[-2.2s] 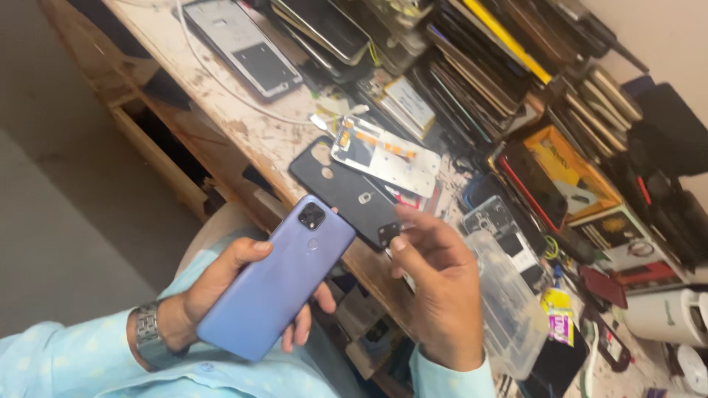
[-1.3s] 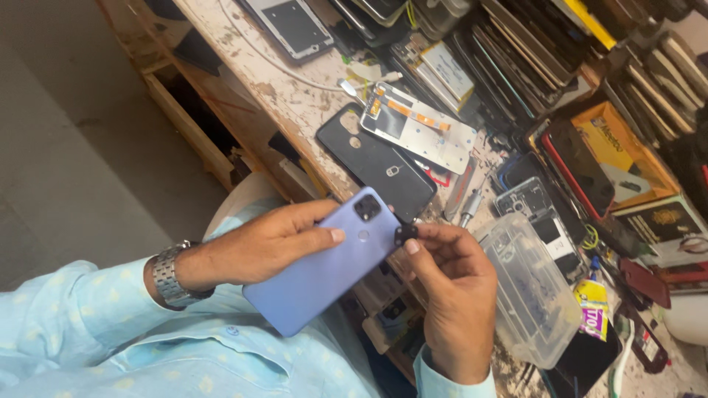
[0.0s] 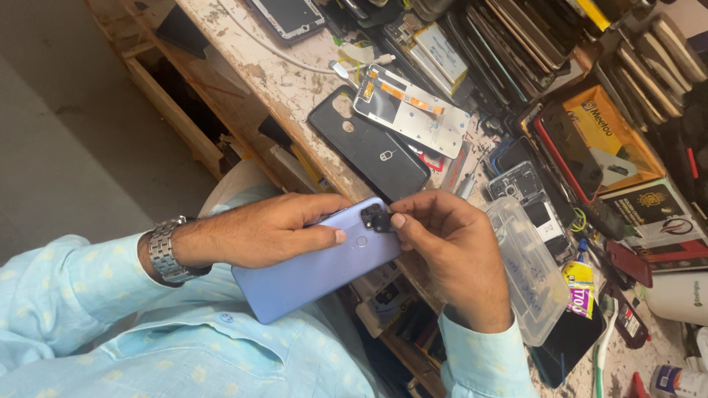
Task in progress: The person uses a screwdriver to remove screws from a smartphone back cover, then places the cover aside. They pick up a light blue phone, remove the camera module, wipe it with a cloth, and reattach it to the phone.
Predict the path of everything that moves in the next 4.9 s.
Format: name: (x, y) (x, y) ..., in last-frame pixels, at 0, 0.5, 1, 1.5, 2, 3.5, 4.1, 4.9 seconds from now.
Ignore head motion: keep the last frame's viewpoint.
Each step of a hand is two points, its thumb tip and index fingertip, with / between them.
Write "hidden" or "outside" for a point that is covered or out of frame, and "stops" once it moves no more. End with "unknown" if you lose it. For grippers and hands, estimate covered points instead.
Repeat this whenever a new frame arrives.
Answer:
light blue smartphone: (317, 261) (317, 263) (318, 262) (326, 247) (345, 247) (340, 248) (344, 251) (346, 269)
small black camera module cover: (383, 222) (381, 223) (393, 229) (398, 226) (384, 231) (379, 241) (383, 237) (388, 223)
left hand: (339, 237)/(360, 220) (335, 237)/(362, 209) (342, 236)/(373, 193) (351, 227)/(376, 189) (366, 229)/(372, 235) (360, 237)/(365, 242) (364, 249)/(366, 245) (364, 257)/(383, 197)
right hand: (395, 217)/(391, 212) (395, 219)/(389, 213) (404, 240)/(408, 227) (404, 237)/(408, 211) (389, 249)/(389, 240) (380, 262)/(396, 234) (378, 255)/(402, 237) (382, 244)/(405, 225)

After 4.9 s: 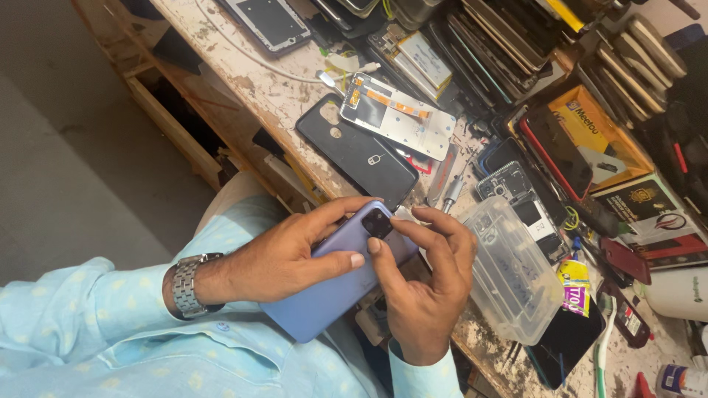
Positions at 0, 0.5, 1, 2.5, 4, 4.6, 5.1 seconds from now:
light blue smartphone: (337, 272) (333, 269) (330, 269) (326, 260) (319, 262) (320, 260) (337, 260)
small black camera module cover: (377, 224) (373, 225) (386, 229) (371, 258) (458, 270) (466, 285) (440, 282)
left hand: (354, 259)/(373, 200) (352, 232)/(372, 218) (350, 230)/(372, 180) (358, 260)/(357, 255) (348, 250)/(342, 249) (349, 253)/(348, 252) (367, 253)/(375, 248)
right hand: (372, 246)/(394, 226) (367, 245)/(389, 224) (380, 245)/(402, 229) (388, 258)/(383, 254) (474, 285)/(461, 268) (482, 304)/(470, 284) (448, 301)/(460, 264)

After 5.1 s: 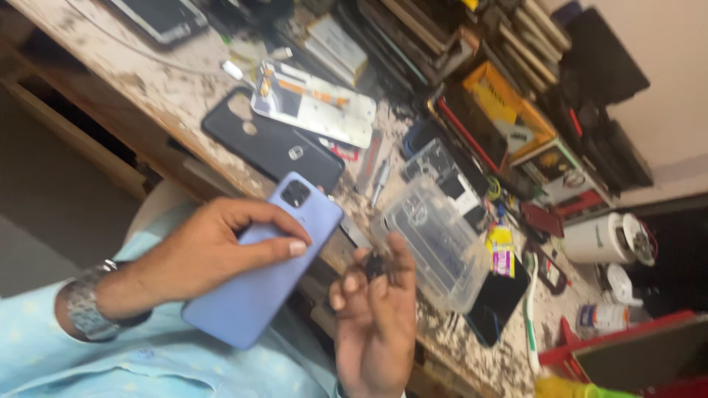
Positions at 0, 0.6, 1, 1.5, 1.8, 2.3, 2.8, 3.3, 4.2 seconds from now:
light blue smartphone: (263, 261) (265, 211) (297, 157) (293, 155) (302, 157) stops
small black camera module cover: (376, 265) (383, 259) (379, 270) (375, 289) (383, 287) (377, 279) (335, 287) (269, 174) hidden
left hand: (299, 248)/(309, 242) (288, 196)/(308, 143) (323, 167)/(345, 137) (312, 164)/(328, 126) (318, 163)/(334, 129) (352, 264)/(363, 278) (321, 274)/(346, 280) (257, 188)/(269, 175) (237, 197)/(252, 192)
right hand: (385, 283)/(394, 245) (382, 269)/(398, 249) (380, 286)/(393, 264) (375, 304)/(384, 281) (383, 299)/(397, 277) (372, 296)/(394, 275) (330, 303)/(356, 281) (456, 189)/(466, 180) outside

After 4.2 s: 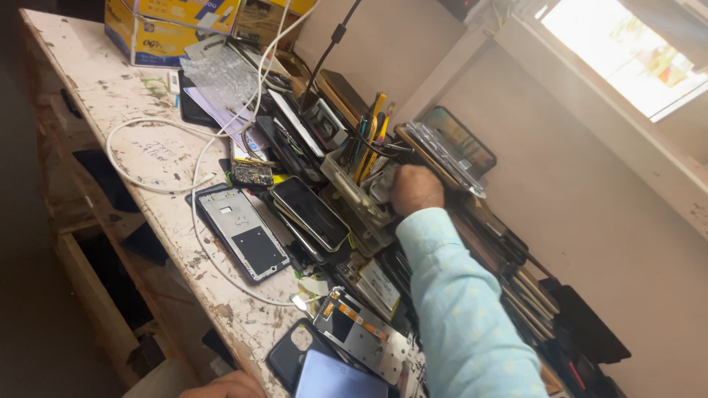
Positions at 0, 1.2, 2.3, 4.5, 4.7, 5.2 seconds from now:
grey cleaning cloth: (383, 185) outside hidden hidden outside outside
left hand: outside/(263, 393) outside outside outside outside outside
right hand: (401, 183)/(403, 183) outside unknown

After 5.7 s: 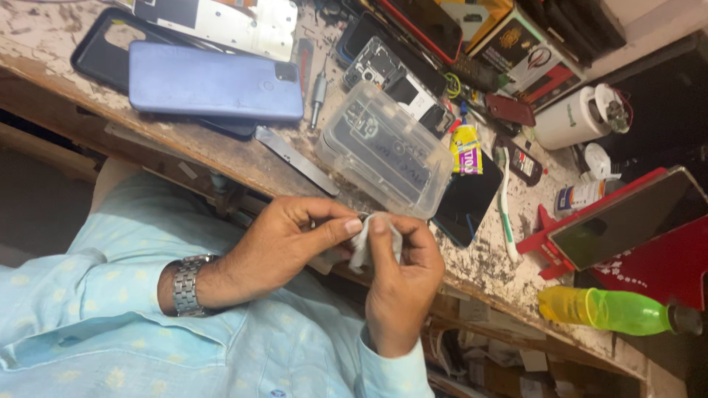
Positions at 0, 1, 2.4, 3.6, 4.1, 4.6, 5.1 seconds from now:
grey cleaning cloth: (373, 240) (364, 250) (358, 249) (348, 259) (368, 256) (356, 236) (362, 235)
left hand: (351, 226)/(364, 230) (346, 228)/(360, 231) (337, 236)/(352, 233) (342, 222)/(348, 229) (336, 216)/(338, 223) (337, 223)/(335, 232) (337, 238)/(334, 238)
right hand: (379, 223)/(379, 219) (374, 224)/(375, 223) (360, 225)/(362, 220) (359, 231)/(364, 224) (392, 230)/(404, 220) (381, 227)/(394, 214) (356, 228)/(377, 208)

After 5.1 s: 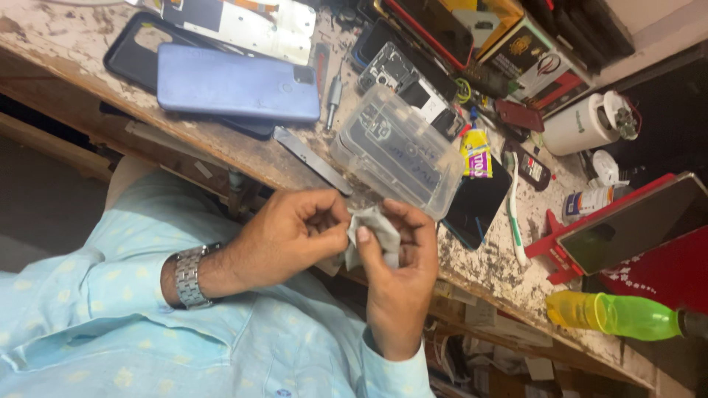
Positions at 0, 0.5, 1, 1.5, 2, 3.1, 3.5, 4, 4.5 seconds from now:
grey cleaning cloth: (373, 234) (372, 233) (379, 239) (374, 237) (366, 227) (398, 232) (375, 226) (363, 220) (359, 231)
left hand: (349, 236)/(346, 237) (349, 235)/(344, 239) (348, 235)/(347, 235) (349, 230)/(346, 226) (340, 224)/(346, 222) (338, 201)/(338, 202) stops
right hand: (368, 227)/(388, 208) (372, 224)/(401, 201) (370, 230)/(397, 202) (372, 223)/(391, 210) (361, 220)/(386, 204) (421, 219)/(429, 207) (399, 214)/(406, 201) (357, 208)/(380, 190) (377, 211)/(385, 187)

